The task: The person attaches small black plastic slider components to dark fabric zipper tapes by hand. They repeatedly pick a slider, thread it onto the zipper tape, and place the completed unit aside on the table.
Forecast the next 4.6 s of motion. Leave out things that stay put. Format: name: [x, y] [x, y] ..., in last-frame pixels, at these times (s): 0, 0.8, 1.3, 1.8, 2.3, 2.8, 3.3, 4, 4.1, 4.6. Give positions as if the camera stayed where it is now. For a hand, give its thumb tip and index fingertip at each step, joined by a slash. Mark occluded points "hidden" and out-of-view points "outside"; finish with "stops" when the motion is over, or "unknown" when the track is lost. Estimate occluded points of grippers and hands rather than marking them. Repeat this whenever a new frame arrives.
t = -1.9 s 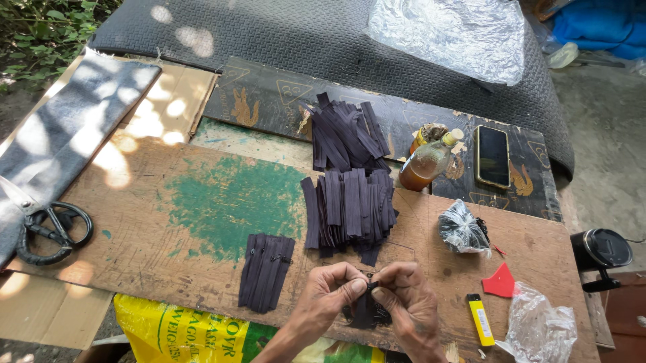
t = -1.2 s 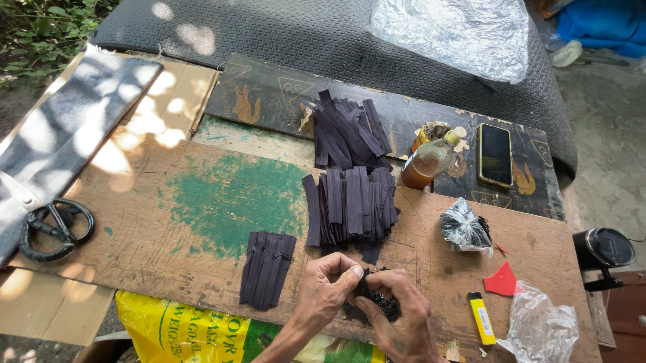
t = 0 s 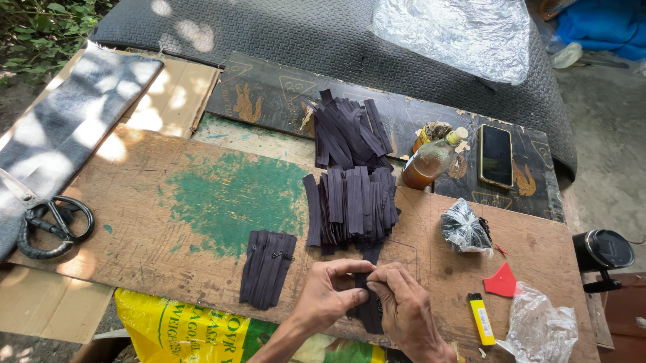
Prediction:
dark fabric zipper tape: [367, 302] [358, 302] [355, 301] [366, 305] [366, 299] [361, 295] [355, 296] [275, 275] stops
dark fabric zipper tape: hidden hidden hidden hidden hidden hidden hidden [356, 201] [360, 207] [363, 292]
left hand: [370, 295]/[374, 267] [358, 276]/[364, 269] [357, 275]/[364, 268] [368, 301]/[375, 265] [371, 299]/[374, 258] [366, 264]/[365, 271] [356, 261]/[359, 269] [279, 236]/[274, 227] [270, 233]/[263, 219] [366, 287]/[365, 265]
right hand: [372, 281]/[375, 278] [364, 285]/[365, 282] [362, 284]/[364, 284] [374, 275]/[377, 270] [377, 275]/[380, 270] [371, 278]/[372, 276] [365, 284]/[364, 283] [360, 225]/[359, 218] [372, 223]/[373, 217] [373, 281]/[374, 264]

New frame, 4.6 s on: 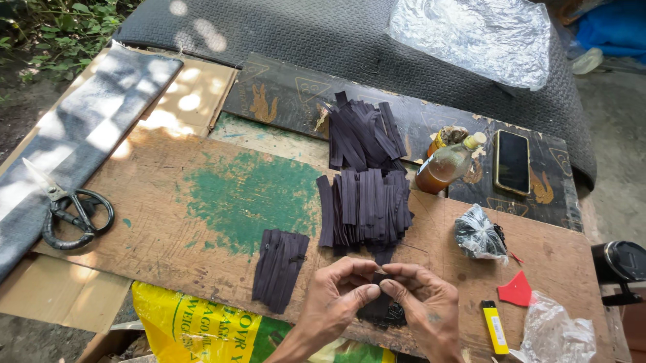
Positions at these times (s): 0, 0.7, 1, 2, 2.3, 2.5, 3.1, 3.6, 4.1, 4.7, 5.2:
dark fabric zipper tape: [376, 294] [377, 304] [375, 300] [342, 298] [350, 303] [358, 309] [363, 311] [365, 311] [368, 313] stops
small black zipper slider: hidden hidden hidden hidden hidden [384, 275] [387, 278] [384, 276] [411, 267] [395, 284] [419, 266]
left hand: [380, 289]/[379, 268] [378, 281]/[378, 277] [373, 275]/[373, 278] [349, 270]/[348, 274] [356, 272]/[359, 277] [363, 277]/[366, 280] [368, 279]/[371, 285] [372, 280]/[375, 285] [375, 288]/[377, 289] stops
right hand: [386, 284]/[386, 267] [386, 287]/[382, 281] [384, 285]/[380, 282] [392, 279]/[389, 274] [396, 283]/[387, 277] [396, 277]/[386, 276] [396, 284]/[389, 275] [394, 282]/[386, 273] [421, 268]/[413, 262] [401, 286]/[397, 279] [426, 268]/[414, 263]

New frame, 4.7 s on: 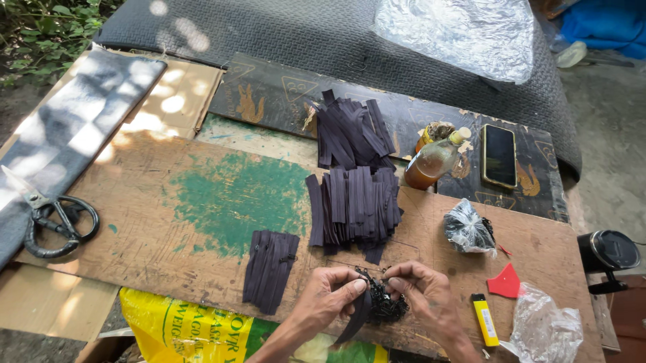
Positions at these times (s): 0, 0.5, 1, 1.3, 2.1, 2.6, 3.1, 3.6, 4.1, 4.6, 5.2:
dark fabric zipper tape: [359, 312] [360, 312] [362, 315] [362, 316] [358, 318] [357, 319] [362, 296] [363, 297] [364, 299] [361, 307] [361, 317]
small black zipper slider: [386, 280] [409, 262] [377, 283] [376, 284] [374, 288] [372, 285] [366, 270] hidden hidden hidden hidden
right hand: [391, 283]/[387, 275] [415, 263]/[404, 259] [387, 285]/[382, 277] [384, 287]/[379, 279] [381, 288]/[376, 283] [378, 290]/[374, 284] [377, 281]/[371, 263] [378, 295]/[375, 260] [377, 298]/[377, 264] [378, 296]/[375, 278] [377, 301]/[376, 281]

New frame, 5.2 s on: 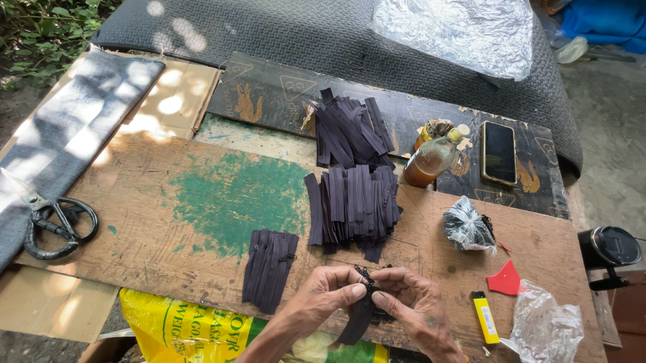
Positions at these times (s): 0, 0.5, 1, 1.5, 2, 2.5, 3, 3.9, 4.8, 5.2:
dark fabric zipper tape: [359, 316] [360, 317] [363, 317] [365, 315] [369, 312] [370, 310] [368, 302] [360, 293] [364, 296] [359, 299]
left hand: [363, 288]/[364, 294] [363, 289]/[364, 294] [364, 290]/[365, 295] [369, 290]/[368, 292] [370, 286]/[370, 289] [370, 284]/[369, 287] [367, 281]/[368, 282] [360, 266]/[361, 274] [357, 261]/[360, 256] [361, 272]/[365, 263]
right hand: [376, 300]/[375, 279] [377, 300]/[371, 283] [379, 298]/[373, 286] [378, 294]/[375, 287] [381, 291]/[384, 286] [380, 288]/[379, 286] [380, 285]/[389, 270] [370, 287]/[368, 275] stops

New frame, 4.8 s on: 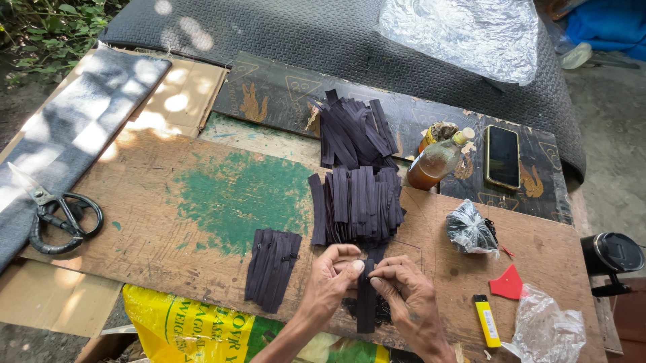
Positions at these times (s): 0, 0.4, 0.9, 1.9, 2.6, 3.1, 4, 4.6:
dark fabric zipper tape: [366, 296] [362, 300] [302, 288] hidden [284, 274] [284, 274] hidden hidden
dark fabric zipper tape: hidden hidden hidden [360, 230] [373, 295] [370, 293] [370, 292] [343, 297]
left hand: [360, 261]/[363, 257] [364, 273]/[367, 264] [305, 260]/[311, 252] [335, 255]/[327, 226] [379, 284]/[386, 281] [374, 277]/[377, 270] [378, 285]/[374, 282] [351, 272]/[354, 275]
right hand: [374, 283]/[372, 277] [372, 284]/[370, 280] [394, 265]/[391, 256] [400, 239]/[399, 236] [389, 267]/[384, 259] [382, 275]/[379, 272] [384, 266]/[378, 265] [401, 267]/[391, 264]

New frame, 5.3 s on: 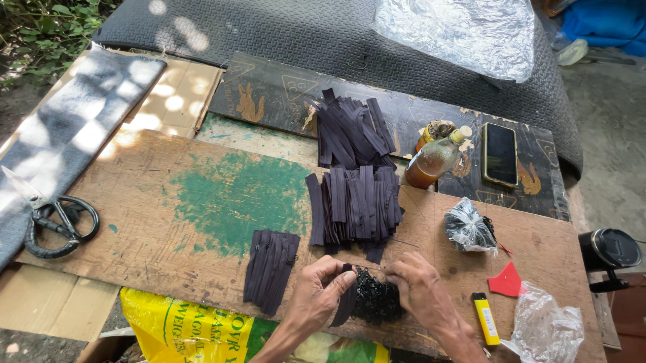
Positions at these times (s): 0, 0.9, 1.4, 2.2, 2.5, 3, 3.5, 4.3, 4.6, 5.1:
dark fabric zipper tape: [345, 298] [348, 299] [354, 304] [354, 303] [356, 311] [359, 314] [357, 316] [357, 315] [354, 316] [356, 308]
small black zipper slider: hidden [382, 264] [373, 266] [374, 269] [387, 265] [376, 281] [374, 283] [373, 283] [371, 284] [369, 270]
left hand: [353, 276]/[356, 278] [358, 278]/[357, 279] [363, 283]/[363, 281] [361, 280]/[363, 279] [366, 285]/[368, 282] [367, 288]/[373, 288] [367, 287]/[371, 289] [366, 286]/[369, 289] [366, 287]/[368, 290] [363, 276]/[365, 281]
right hand: [392, 279]/[388, 276] [395, 274]/[389, 268] [388, 279]/[380, 272] [386, 275]/[379, 266] [397, 265]/[391, 257] [386, 280]/[379, 273] [382, 283]/[377, 275] [380, 284]/[376, 277] [378, 288]/[374, 280] [381, 275]/[379, 258]

